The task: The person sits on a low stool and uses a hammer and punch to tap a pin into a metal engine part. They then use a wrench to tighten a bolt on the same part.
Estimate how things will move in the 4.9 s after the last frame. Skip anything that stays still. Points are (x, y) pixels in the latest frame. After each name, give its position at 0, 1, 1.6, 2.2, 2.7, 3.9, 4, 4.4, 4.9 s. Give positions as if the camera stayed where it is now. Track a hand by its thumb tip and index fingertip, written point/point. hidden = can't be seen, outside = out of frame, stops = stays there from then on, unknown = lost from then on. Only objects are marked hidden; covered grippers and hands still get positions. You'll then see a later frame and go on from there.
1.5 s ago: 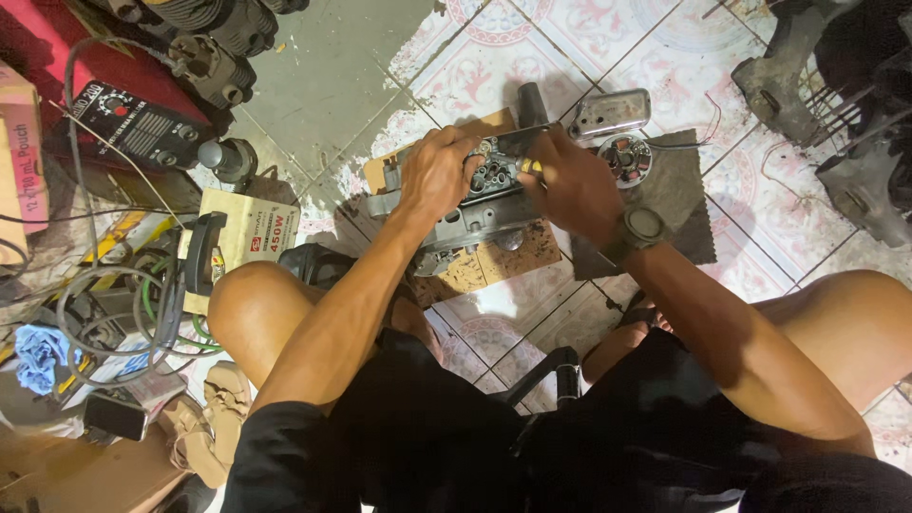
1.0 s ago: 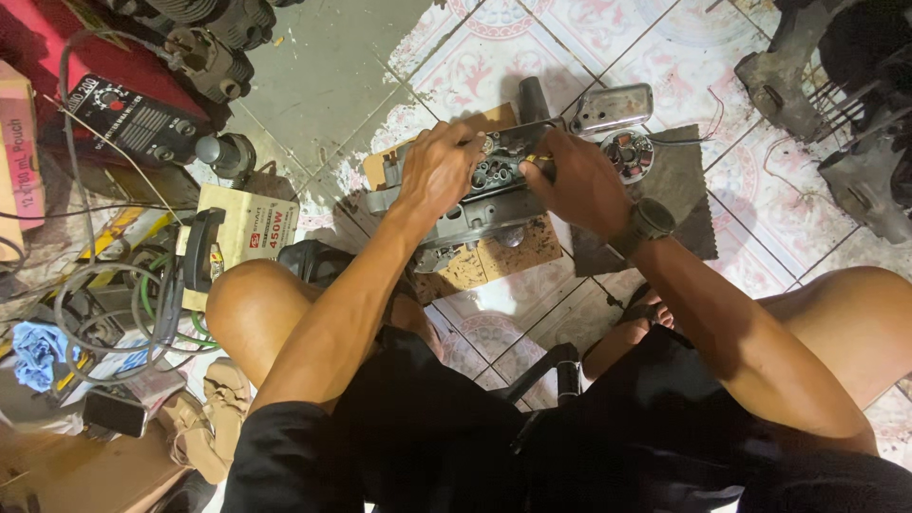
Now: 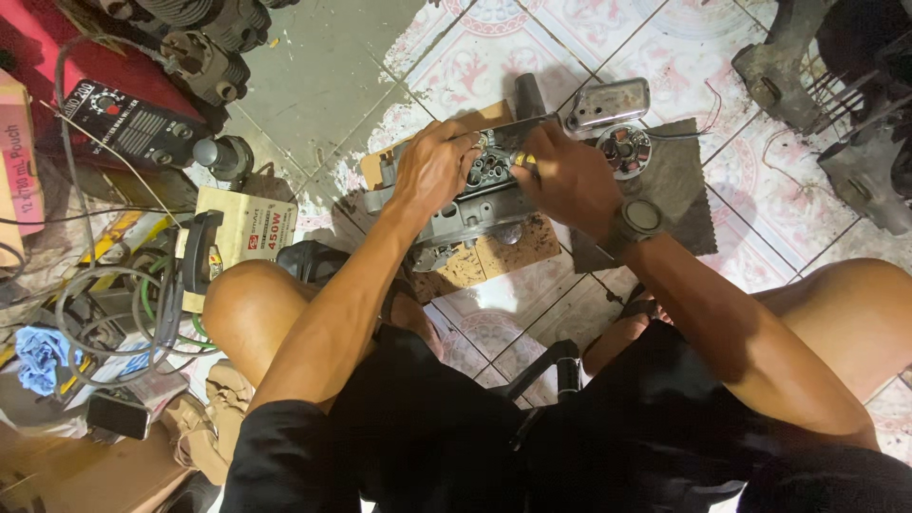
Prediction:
yellow and black screwdriver: (524, 160) (524, 158) (526, 153) (564, 135) (655, 136) hidden hidden (669, 88) (605, 138)
left hand: (473, 151)/(478, 144) (473, 152)/(477, 143) (475, 151)/(472, 150) (498, 127)/(506, 125) (608, 135)/(613, 136) (598, 171)/(619, 166) (614, 158)/(630, 154) (544, 108)/(556, 101) (440, 123)/(450, 113)
right hand: (514, 167)/(531, 153) (517, 163)/(532, 150) (516, 159)/(532, 146) (548, 139)/(550, 125) (627, 134)/(631, 133) (597, 201)/(601, 201) (614, 189)/(619, 200) (663, 94)/(662, 102) (581, 140)/(580, 121)

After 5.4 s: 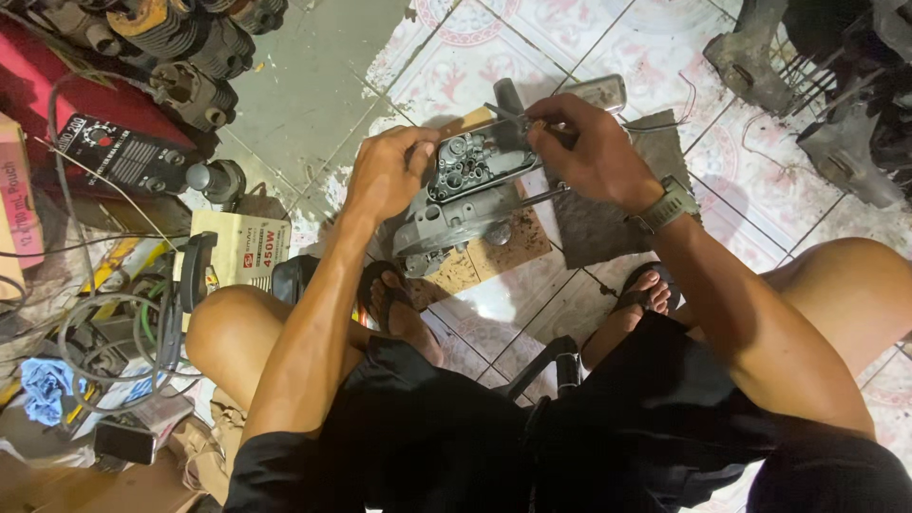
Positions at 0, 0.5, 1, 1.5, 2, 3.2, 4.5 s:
yellow and black screwdriver: (542, 127) (538, 149) (523, 201) (497, 238) (400, 296) hidden hidden
black tool pouch: (295, 278) (295, 278) (295, 278) (295, 278) (295, 278) (297, 319) (310, 323)
left hand: (426, 147)/(438, 136) (445, 148)/(461, 141) (412, 187)/(422, 177) (396, 246)/(403, 238) (291, 307)/(291, 279) (260, 343)/(261, 340) (301, 369)/(295, 368)
right hand: (531, 133)/(529, 116) (531, 157)/(518, 134) (508, 213)/(492, 188) (496, 254)/(470, 229) (414, 316)/(384, 292) (307, 323)/(316, 312) (326, 328)/(326, 307)

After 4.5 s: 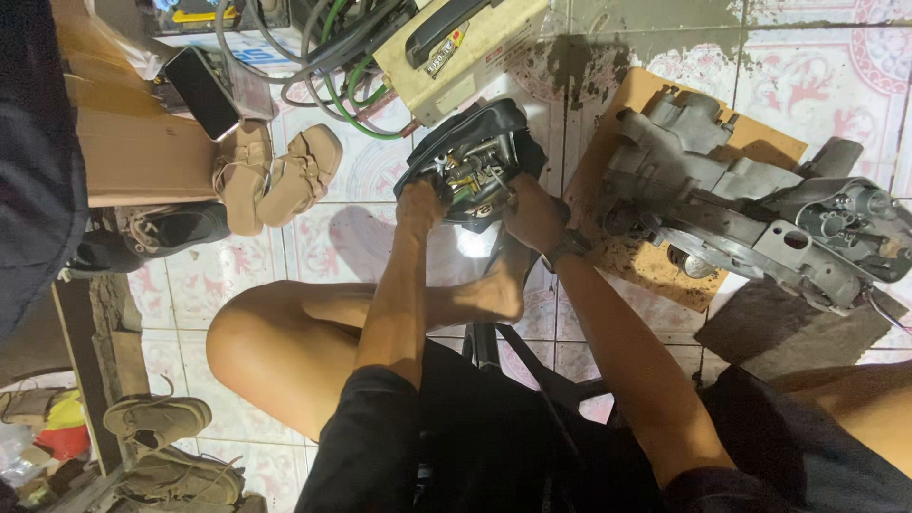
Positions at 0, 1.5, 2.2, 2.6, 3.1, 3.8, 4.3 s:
yellow and black screwdriver: hidden (505, 163) (521, 171) (550, 204) (631, 272) hidden hidden
left hand: (438, 202)/(431, 193) (482, 123)/(451, 139) (452, 190)/(446, 188) (451, 187)/(448, 179) (634, 210)/(633, 220) (719, 339)/(714, 341) (733, 321)/(732, 326)
right hand: (507, 197)/(520, 176) (482, 169)/(495, 154) (505, 169)/(520, 155) (534, 206)/(549, 192) (624, 283)/(625, 278) (665, 321)/(669, 320) (663, 317)/(671, 319)

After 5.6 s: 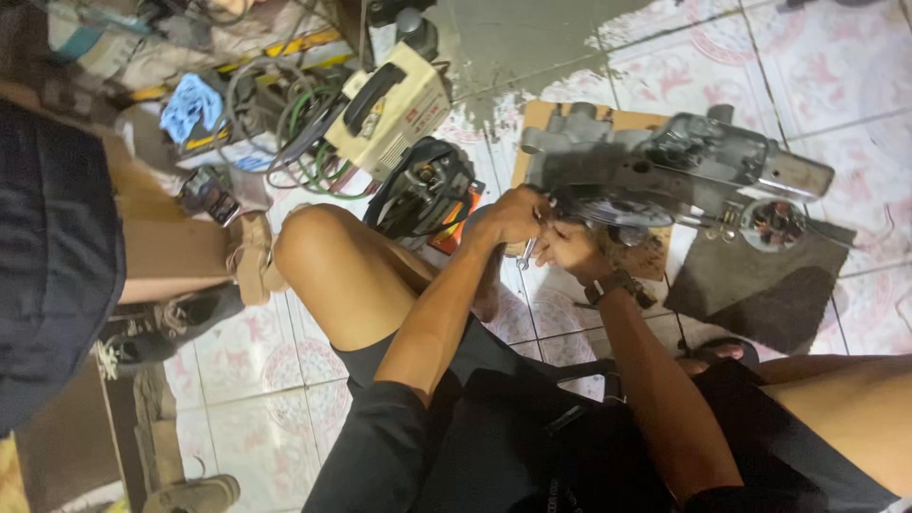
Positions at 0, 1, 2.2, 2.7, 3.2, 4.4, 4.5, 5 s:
silver wrench: (530, 248) (531, 160) (751, 193) (745, 205) (836, 138) (795, 125) (790, 125) (770, 136)
left hand: (543, 226)/(550, 221) (533, 149)/(533, 128) (714, 190)/(748, 172) (727, 200)/(765, 177) (721, 134)/(740, 112) (724, 142)/(741, 121) stops
right hand: (546, 233)/(537, 243) (531, 181)/(522, 195) (792, 220)/(784, 198) (750, 224)/(755, 207) (838, 140)/(835, 145) (801, 118)/(805, 114) (797, 120)/(800, 116) (786, 139)/(780, 140)

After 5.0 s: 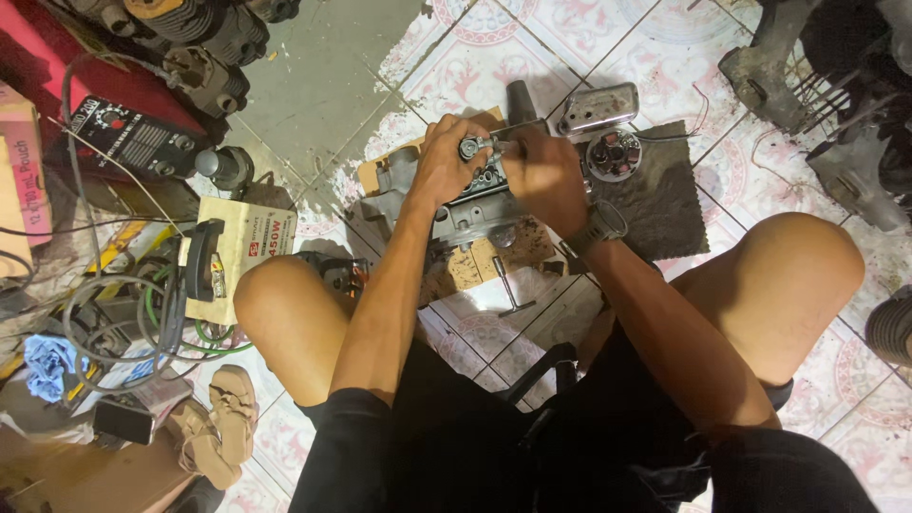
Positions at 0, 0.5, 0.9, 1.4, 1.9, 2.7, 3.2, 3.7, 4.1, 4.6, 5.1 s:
silver wrench: (503, 147) (506, 159) (505, 162) (515, 151) (513, 162) (530, 125) (518, 135) (520, 131) (509, 161) (515, 164) (536, 123)
left hand: (486, 154)/(485, 136) (487, 152)/(484, 134) (486, 153)/(485, 134) (484, 154)/(483, 136) (484, 154)/(484, 134) (486, 151)/(483, 139) (486, 155)/(482, 137) (463, 119)/(474, 127) (461, 118)/(472, 127) (448, 136)/(454, 140) (457, 161)/(464, 143)
right hand: (517, 142)/(513, 146) (514, 167)/(508, 160) (511, 189)/(504, 167) (522, 159)/(523, 153) (527, 183)/(530, 176) (541, 127)/(542, 113) (531, 138)/(524, 136) (521, 137)/(505, 132) (520, 181)/(515, 173) (519, 178)/(523, 168) (529, 119)/(527, 114)

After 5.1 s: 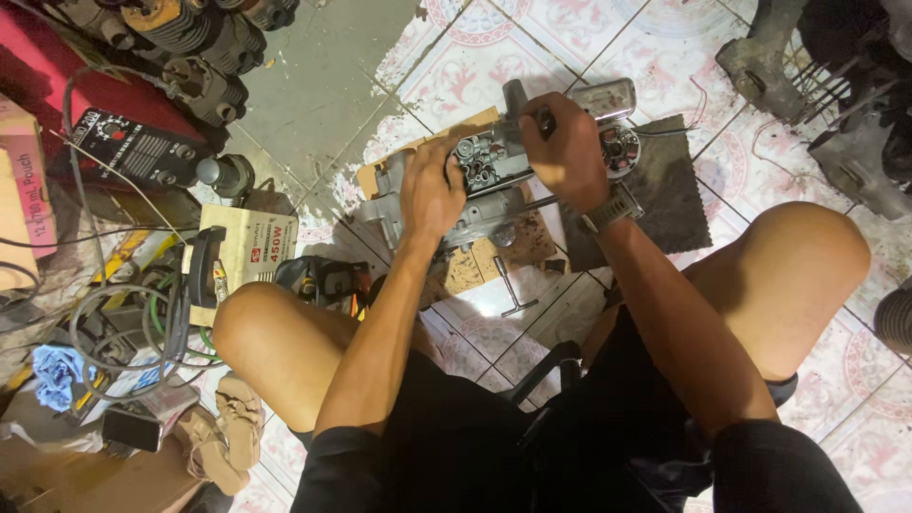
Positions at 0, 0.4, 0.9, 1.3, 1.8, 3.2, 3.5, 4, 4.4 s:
silver wrench: (530, 123) (516, 117) (510, 125) (500, 158) (531, 137) (505, 157) (505, 160) (530, 126) (515, 121)
right hand: (523, 119)/(521, 113) (514, 111)/(512, 114) (504, 121)/(503, 131) (512, 182)/(526, 203) (540, 143)/(535, 139) (510, 169)/(516, 173) (509, 180)/(516, 180) (534, 121)/(531, 126) (511, 110)/(519, 131)

